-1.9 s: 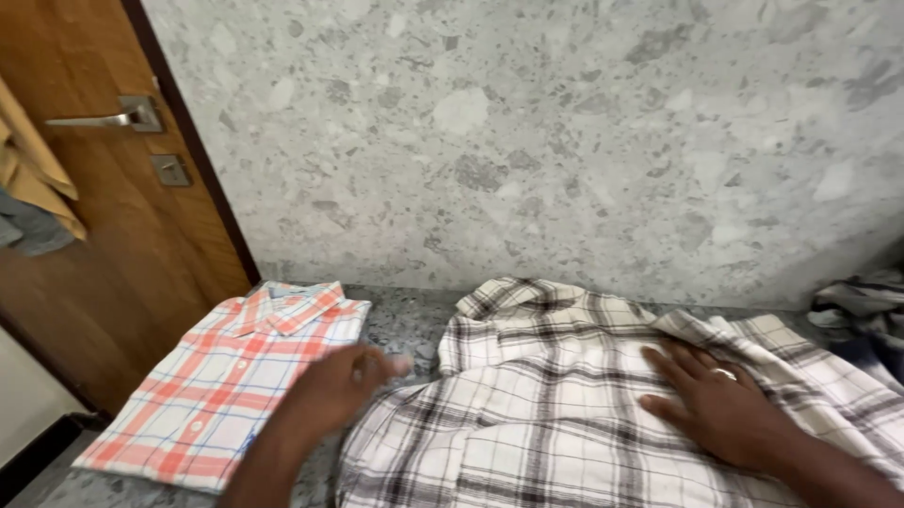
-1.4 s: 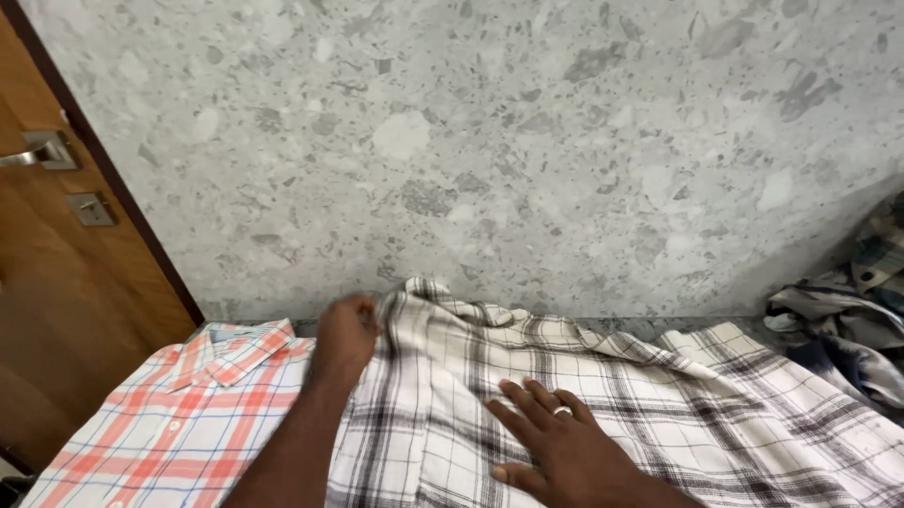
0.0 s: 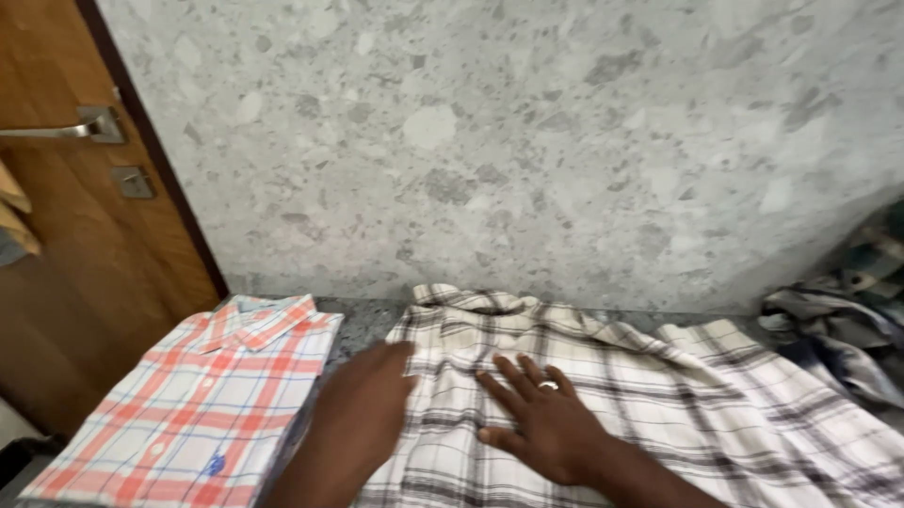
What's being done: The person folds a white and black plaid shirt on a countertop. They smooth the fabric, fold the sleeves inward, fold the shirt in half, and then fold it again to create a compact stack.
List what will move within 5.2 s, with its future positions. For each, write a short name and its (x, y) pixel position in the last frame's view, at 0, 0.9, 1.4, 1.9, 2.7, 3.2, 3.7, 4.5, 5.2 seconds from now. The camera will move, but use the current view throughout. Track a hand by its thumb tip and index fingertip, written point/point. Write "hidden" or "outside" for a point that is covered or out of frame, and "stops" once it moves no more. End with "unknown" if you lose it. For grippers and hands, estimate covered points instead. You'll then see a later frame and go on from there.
white and black plaid shirt: (593, 423) (579, 414) (584, 407) (581, 418) (574, 413) (577, 410) (582, 405) (587, 398) (589, 407)
left hand: (410, 385)/(408, 354) (442, 379)/(409, 333) (530, 368)/(491, 327) (489, 358)/(457, 320) (438, 356)/(394, 325) (486, 369)/(467, 332) (482, 373)/(463, 330) (478, 368)/(457, 330) (401, 328)/(395, 315)
right hand: (481, 434)/(483, 372) (714, 340)/(745, 313) (636, 366)/(657, 325) (688, 352)/(724, 319) (701, 356)/(733, 321) (692, 361)/(717, 320) (816, 327)/(810, 314) (739, 326)/(754, 299) (703, 353)/(730, 320)

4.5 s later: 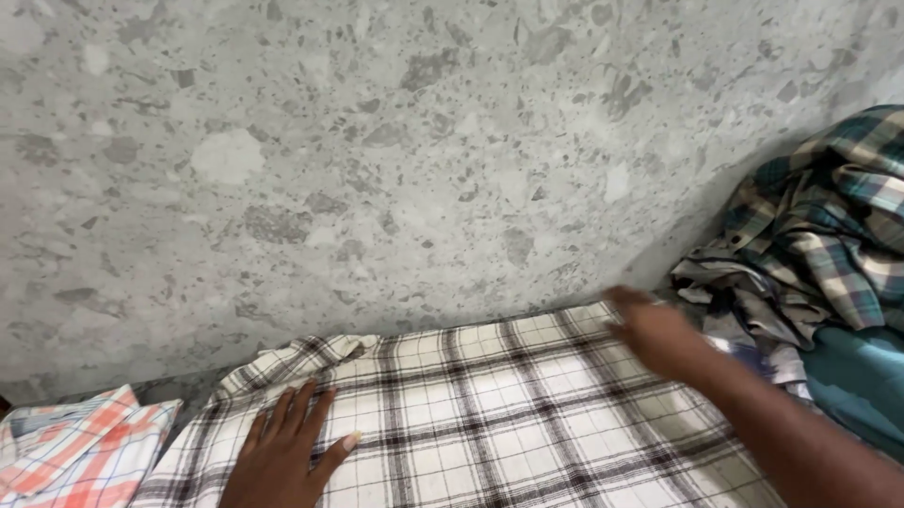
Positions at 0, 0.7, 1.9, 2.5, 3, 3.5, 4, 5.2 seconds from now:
white and black plaid shirt: (473, 437) (473, 451) (455, 445) (452, 459) (468, 482) (481, 500) outside (477, 484)
left hand: (348, 436)/(324, 392) (239, 418)/(234, 400) (177, 437)/(193, 445) (145, 440)/(172, 464) (155, 430)/(178, 462) (204, 446)/(161, 448) (190, 459)/(185, 437) (225, 429)/(175, 430)
right hand: (603, 326)/(614, 293) (578, 358)/(597, 317) (273, 402)/(272, 350) (268, 410)/(279, 383) outside outside (444, 477)/(433, 453) (630, 325)/(635, 323)

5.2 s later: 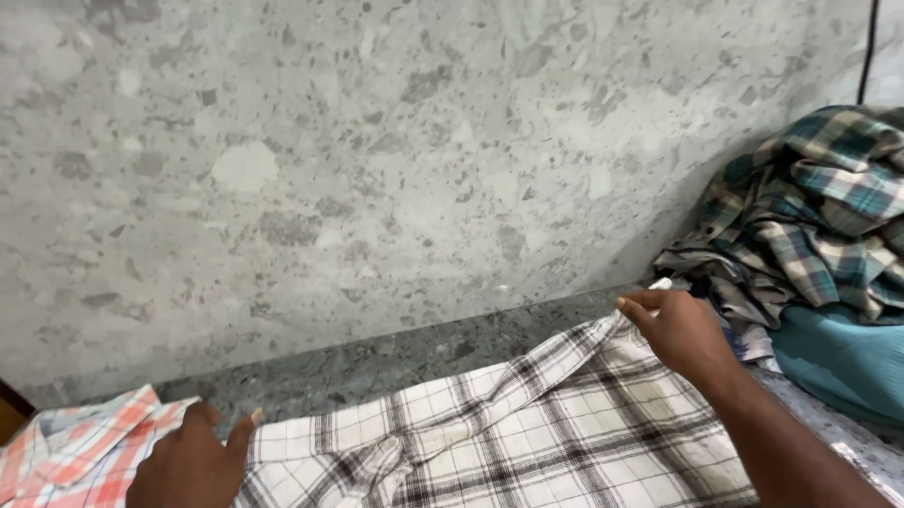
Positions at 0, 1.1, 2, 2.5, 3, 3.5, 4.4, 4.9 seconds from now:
white and black plaid shirt: (487, 452) (495, 466) (492, 480) (498, 471) (476, 441) (486, 438) (492, 442) (486, 437)
left hand: (253, 413)/(206, 415) (232, 495)/(267, 447) (220, 447)/(182, 504) (286, 441)/(287, 425) (270, 375)/(271, 364) (392, 372)/(413, 349) (429, 380)/(390, 355) (315, 385)/(286, 361)
right hand: (620, 306)/(624, 304) (698, 365)/(731, 385) (696, 355)/(720, 337) (686, 368)/(674, 350) (654, 311)/(645, 304) (538, 341)/(509, 331) (484, 380)/(503, 330) (514, 369)/(529, 319)

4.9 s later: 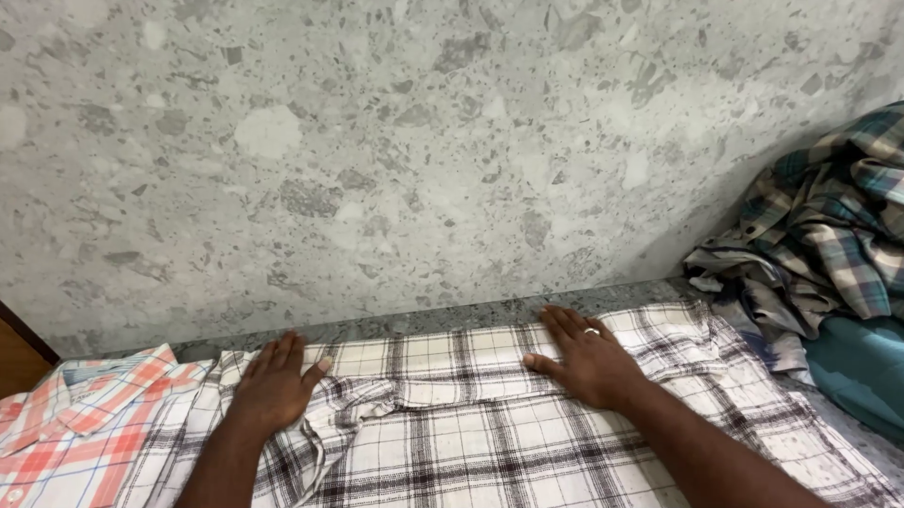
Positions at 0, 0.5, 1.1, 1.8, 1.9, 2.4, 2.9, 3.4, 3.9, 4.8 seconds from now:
left hand: (324, 360)/(297, 334) (325, 355)/(269, 335) (326, 353)/(262, 337) (288, 375)/(302, 371) (291, 382)/(308, 385) (268, 364)/(275, 370) (259, 377)/(247, 391) (350, 393)/(344, 356) (350, 400)/(301, 347) (351, 399)/(304, 352)
right hand: (528, 359)/(547, 309) (577, 347)/(598, 304) (638, 328)/(675, 294) (379, 424)/(348, 371) (353, 444)/(322, 390) (367, 368)/(387, 325) (383, 372)/(391, 348) (341, 409)/(356, 353) (374, 390)/(404, 338) (599, 343)/(614, 300)

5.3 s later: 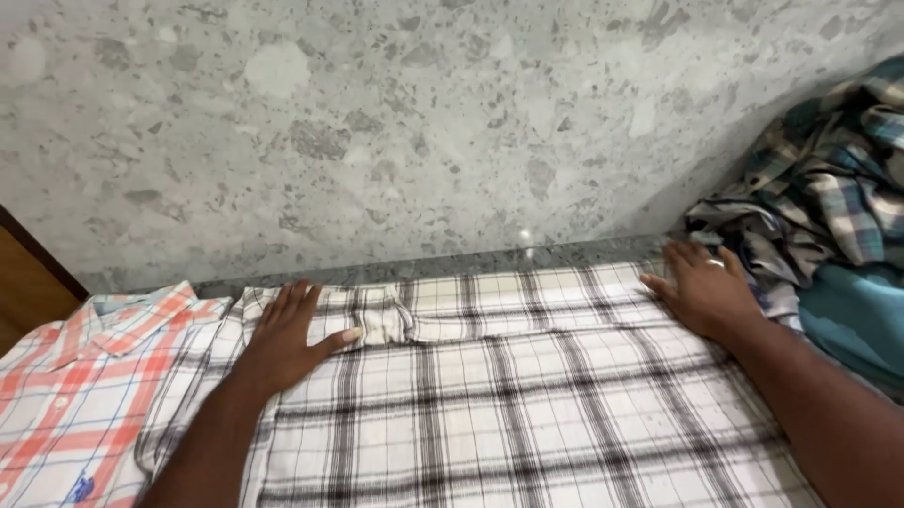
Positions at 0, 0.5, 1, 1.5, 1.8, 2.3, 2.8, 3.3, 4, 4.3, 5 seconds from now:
white and black plaid shirt: (501, 388) (523, 457) (525, 474) (529, 506) outside outside (524, 480) (528, 469) (516, 445) (508, 426) (498, 404)
left hand: (353, 337)/(312, 288) (466, 503)/(435, 412) outside/(345, 429) outside/(342, 439) outside/(339, 436) outside/(346, 465) outside outside/(185, 478) (260, 437)/(241, 393) (222, 422)/(198, 389) (231, 398)/(192, 378)
right hand: (646, 282)/(667, 247) (492, 483)/(495, 393) (634, 470)/(629, 386) outside outside outside (420, 494)/(432, 505) outside outside outside/(584, 506) (766, 387)/(781, 362)

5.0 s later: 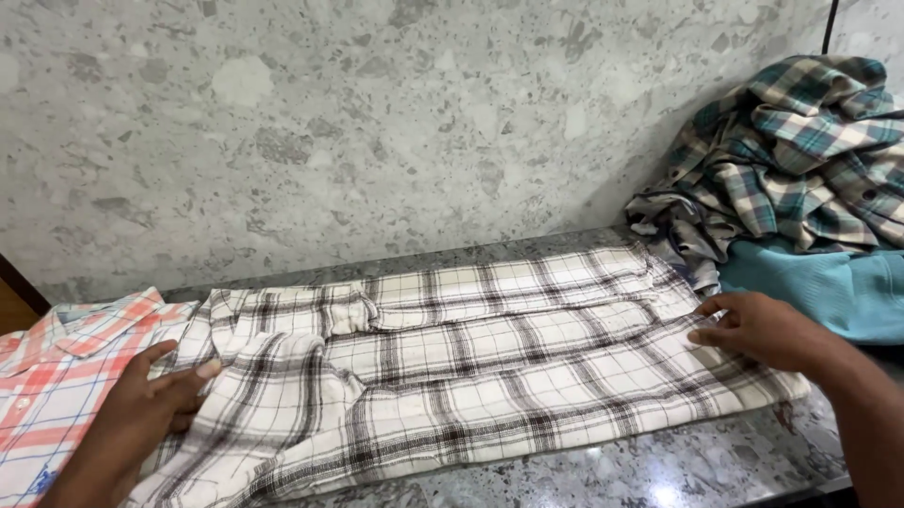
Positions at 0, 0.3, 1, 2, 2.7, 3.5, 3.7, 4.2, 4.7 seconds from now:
left hand: (213, 368)/(172, 353) (233, 369)/(209, 390) (211, 364)/(202, 379) (219, 402)/(201, 404) (364, 402)/(368, 377) (440, 432)/(418, 372) (442, 431)/(413, 367) (443, 430)/(412, 367) (455, 431)/(425, 358)
right hand: (696, 339)/(710, 319) (681, 325)/(700, 335) (662, 310)/(679, 298) (671, 315)/(701, 308) (599, 340)/(613, 312) (546, 411)/(545, 342) (587, 393)/(592, 329) (662, 358)/(678, 305) (478, 402)/(476, 335)

